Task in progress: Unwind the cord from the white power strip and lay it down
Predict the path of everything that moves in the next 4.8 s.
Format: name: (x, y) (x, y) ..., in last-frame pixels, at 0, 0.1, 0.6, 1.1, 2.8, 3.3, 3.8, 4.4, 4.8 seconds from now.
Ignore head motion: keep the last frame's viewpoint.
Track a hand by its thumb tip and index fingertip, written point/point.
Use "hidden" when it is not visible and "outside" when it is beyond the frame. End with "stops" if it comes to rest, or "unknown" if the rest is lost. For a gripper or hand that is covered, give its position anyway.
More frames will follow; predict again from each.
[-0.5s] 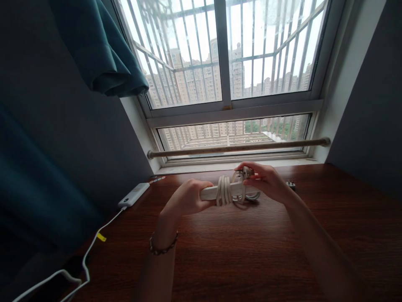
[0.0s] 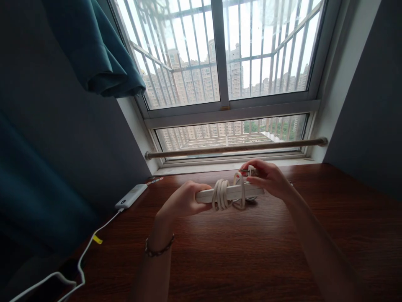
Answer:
white power strip with cord: (227, 194) (227, 194) (222, 182) (224, 191) (216, 161) (213, 163) (226, 195) (215, 203) (233, 169)
left hand: (212, 205)/(211, 203) (212, 205)/(210, 204) (207, 193)/(208, 183) (207, 200)/(211, 193) (216, 177)/(210, 181) (210, 171)/(213, 178) (195, 177)/(206, 167) (196, 174)/(191, 152) (238, 202)/(226, 172)
right hand: (246, 178)/(246, 171) (251, 172)/(250, 168) (258, 156)/(261, 159) (272, 153)/(277, 151) (232, 192)/(236, 174) (274, 153)/(276, 149) (253, 169)/(236, 172) (219, 205)/(214, 197) (225, 184)/(229, 173)

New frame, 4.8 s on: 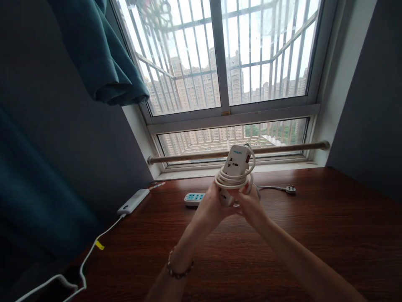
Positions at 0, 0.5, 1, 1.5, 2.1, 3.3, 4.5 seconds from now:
white power strip with cord: (234, 174) (259, 193) (259, 204) (264, 231) (238, 240) (227, 224) (224, 229)
left hand: (239, 208)/(227, 177) (250, 225)/(243, 193) (256, 240)/(256, 209) (227, 190)/(214, 161) (227, 195)/(228, 202) (194, 163)/(194, 183) unknown
right hand: (226, 190)/(230, 179) (284, 154)/(280, 151) (288, 154)/(284, 154) (270, 166)/(258, 159) (231, 185)/(220, 190) (243, 189)/(244, 184) (233, 195)/(238, 167)

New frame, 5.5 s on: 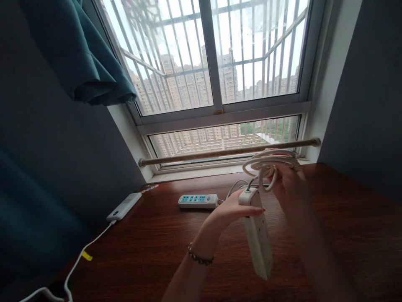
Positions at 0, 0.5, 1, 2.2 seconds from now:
white power strip with cord: (256, 233) (217, 191) (169, 197) (179, 219)
left hand: (265, 214)/(260, 201) (233, 195)/(229, 186) (192, 200)/(192, 182) (201, 231)/(201, 209)
right hand: (270, 160)/(274, 152) (276, 161)/(276, 154) (315, 151)/(326, 144) (297, 202)/(296, 198)

